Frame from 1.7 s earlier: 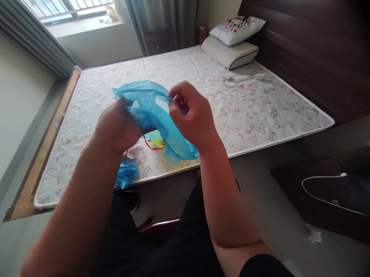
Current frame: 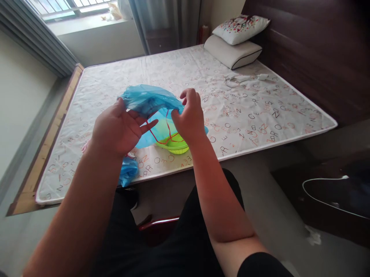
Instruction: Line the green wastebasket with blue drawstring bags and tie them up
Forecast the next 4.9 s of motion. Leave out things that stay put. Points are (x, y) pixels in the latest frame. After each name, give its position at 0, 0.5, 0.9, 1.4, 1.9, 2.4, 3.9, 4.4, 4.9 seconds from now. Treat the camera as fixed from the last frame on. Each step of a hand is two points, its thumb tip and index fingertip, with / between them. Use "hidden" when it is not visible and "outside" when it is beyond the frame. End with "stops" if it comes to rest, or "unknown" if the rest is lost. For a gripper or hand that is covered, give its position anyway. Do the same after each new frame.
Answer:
blue drawstring bag: (155, 106) (152, 110) (156, 112) (149, 122) (135, 136) (127, 151) (106, 150) (120, 138) (127, 141)
left hand: (125, 96)/(139, 94) (136, 105)/(134, 103) (146, 120)/(148, 102) (151, 131)/(140, 113) (117, 137)/(115, 134) (112, 142)/(114, 141) unknown
right hand: (177, 110)/(175, 96) (173, 112)/(166, 101) (164, 115)/(163, 107) (143, 111)/(140, 118) (134, 107)/(137, 111) (97, 129)/(110, 128) (117, 143)/(121, 129) (155, 113)/(156, 110) (131, 121)/(133, 115)

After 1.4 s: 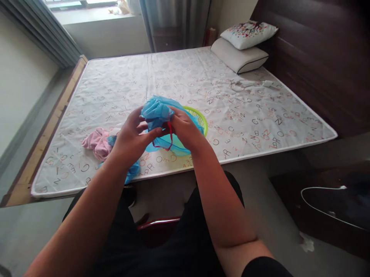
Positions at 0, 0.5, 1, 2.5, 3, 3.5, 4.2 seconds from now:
blue drawstring bag: (161, 119) (144, 133) (134, 148) (110, 145) (125, 134) (133, 138) (121, 141)
left hand: (162, 129)/(152, 109) (125, 133)/(123, 129) (119, 138)/(121, 137) unknown
right hand: (158, 108)/(153, 115) (147, 103)/(148, 107) (107, 123)/(118, 123) (123, 139)/(127, 125) (164, 111)/(164, 108) (140, 117)/(142, 112) (143, 138)/(136, 116)

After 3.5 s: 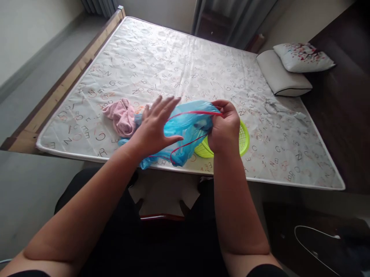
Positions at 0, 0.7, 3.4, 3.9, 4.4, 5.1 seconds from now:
blue drawstring bag: (188, 129) (169, 127) (224, 136) (214, 149) (216, 143) (196, 151)
left hand: (173, 132)/(174, 102) (150, 111)/(152, 108) (193, 123)/(193, 124) unknown
right hand: (208, 110)/(213, 105) (193, 132)/(198, 106) (262, 134)/(259, 132) (250, 138)/(241, 140) (248, 134)/(246, 138) (221, 144)/(220, 144)

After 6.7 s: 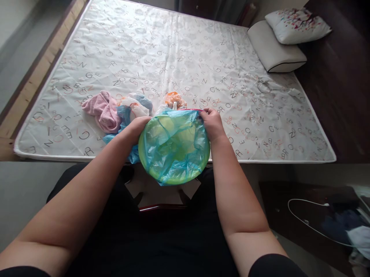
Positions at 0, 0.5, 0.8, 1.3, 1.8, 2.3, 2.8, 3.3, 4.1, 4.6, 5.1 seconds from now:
blue drawstring bag: (175, 146) (175, 145) (175, 149) (181, 149) (179, 148) (180, 154) (177, 155) (174, 159) (175, 159) (173, 181) hidden
green wastebasket: (175, 148) (175, 145) (175, 147) (181, 146) (180, 145) (180, 149) (176, 152) (174, 154) (175, 155) (175, 176) hidden
right hand: (197, 112)/(200, 114) (198, 122)/(199, 120) (193, 123)/(189, 123) (169, 147)/(171, 144) (225, 171)/(230, 157) (225, 185)/(222, 170) (230, 187)/(228, 171) (238, 189)/(235, 174) (234, 183)/(229, 173) (234, 182)/(229, 173) (223, 137)/(222, 136)

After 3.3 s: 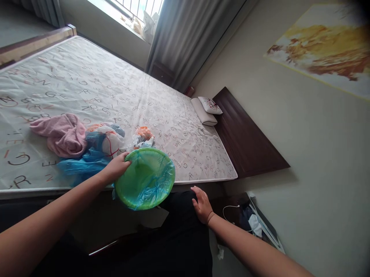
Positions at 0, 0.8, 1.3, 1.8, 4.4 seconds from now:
blue drawstring bag: (147, 181) (148, 181) (147, 199) hidden hidden
green wastebasket: (145, 178) (145, 179) (145, 199) hidden hidden
left hand: (133, 162)/(134, 156) (135, 163)/(136, 157) (141, 172)/(146, 170) unknown
right hand: (193, 199)/(190, 189) (190, 195)/(187, 189) (190, 195)/(187, 189) (182, 162)/(182, 162) unknown

